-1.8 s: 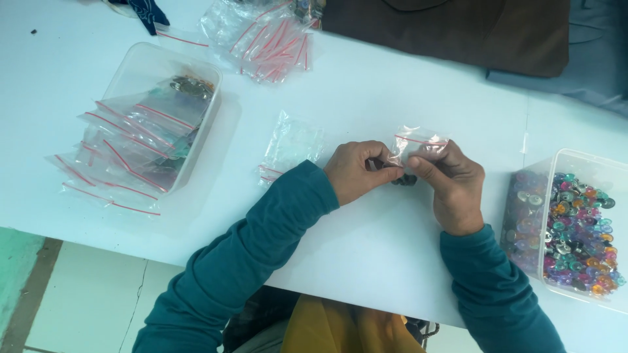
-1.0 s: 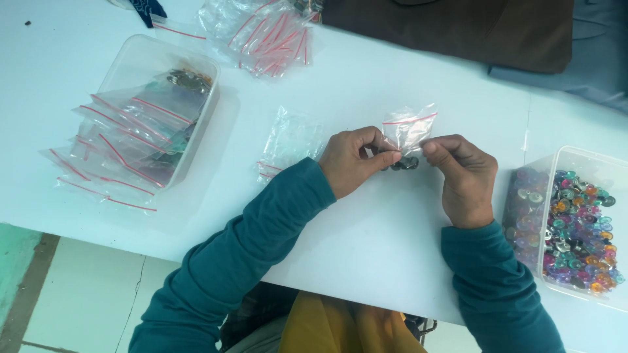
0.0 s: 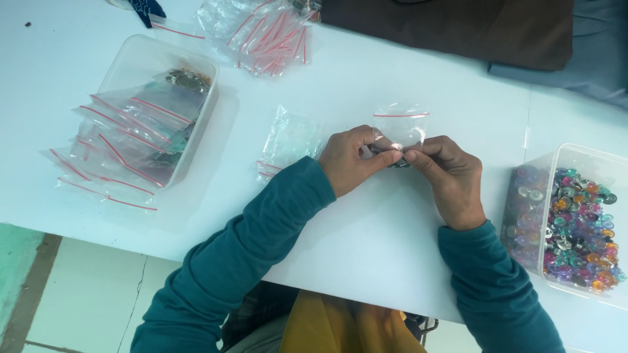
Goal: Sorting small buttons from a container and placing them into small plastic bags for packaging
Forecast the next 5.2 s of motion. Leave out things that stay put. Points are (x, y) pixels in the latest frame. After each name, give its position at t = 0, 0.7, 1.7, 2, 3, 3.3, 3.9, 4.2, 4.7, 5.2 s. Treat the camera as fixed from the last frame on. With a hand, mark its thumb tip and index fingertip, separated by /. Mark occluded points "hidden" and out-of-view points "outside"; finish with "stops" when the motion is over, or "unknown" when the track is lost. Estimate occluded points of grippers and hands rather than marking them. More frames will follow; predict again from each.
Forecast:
small zip bag of dark buttons: (399, 135) (417, 142) (413, 143) (414, 145) (412, 154) (415, 146) (413, 153) (411, 153) (410, 143) (412, 143)
right hand: (405, 152)/(406, 154) (402, 155)/(406, 154) (403, 154)/(405, 155) (409, 151)/(411, 153) (396, 159)/(400, 157) (403, 158)/(408, 154) (386, 169)/(388, 164) (382, 170)/(386, 165) (418, 148)/(421, 148) (424, 148)/(429, 151)

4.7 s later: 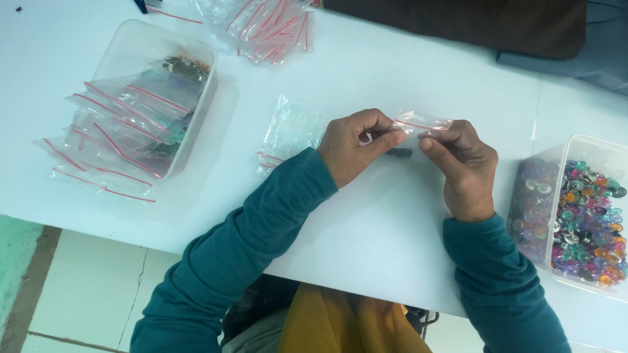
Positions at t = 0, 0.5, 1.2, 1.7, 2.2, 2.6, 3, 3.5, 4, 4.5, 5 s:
small zip bag of dark buttons: (413, 134) (415, 134) (413, 147) (413, 147) (422, 155) (421, 155) (418, 154) (411, 149) (413, 137) (410, 146) (390, 158)
left hand: (402, 137)/(397, 137) (407, 147)/(402, 137) (410, 149)/(408, 145) (409, 146)/(407, 144) (415, 151)/(415, 146) (411, 147)/(412, 143) (412, 146)/(412, 138) (410, 147)/(396, 144) (406, 147)/(395, 146) (405, 144)/(404, 143) (391, 140)/(390, 136)
right hand: (421, 139)/(424, 139) (427, 140)/(432, 142) (424, 146)/(422, 148) (431, 144)/(430, 144) (391, 168)/(399, 160) (386, 171)/(393, 164) (379, 165)/(384, 160) (389, 160)/(391, 160) (403, 145)/(401, 141) (423, 144)/(418, 147) (425, 138)/(419, 131)

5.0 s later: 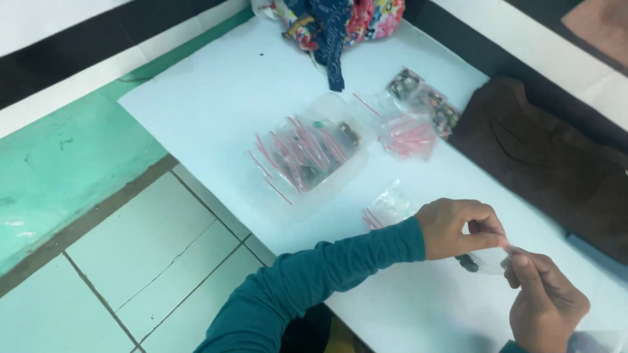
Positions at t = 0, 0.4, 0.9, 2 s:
small zip bag of dark buttons: (488, 257) (431, 198) (370, 109) (342, 127)
left hand: (503, 243)/(497, 241) (342, 165)/(369, 139) (333, 137)/(342, 126) (317, 143)/(330, 136)
right hand: (520, 256)/(515, 250) (464, 186)/(458, 183) (394, 101)/(390, 93) (351, 136)/(343, 112)

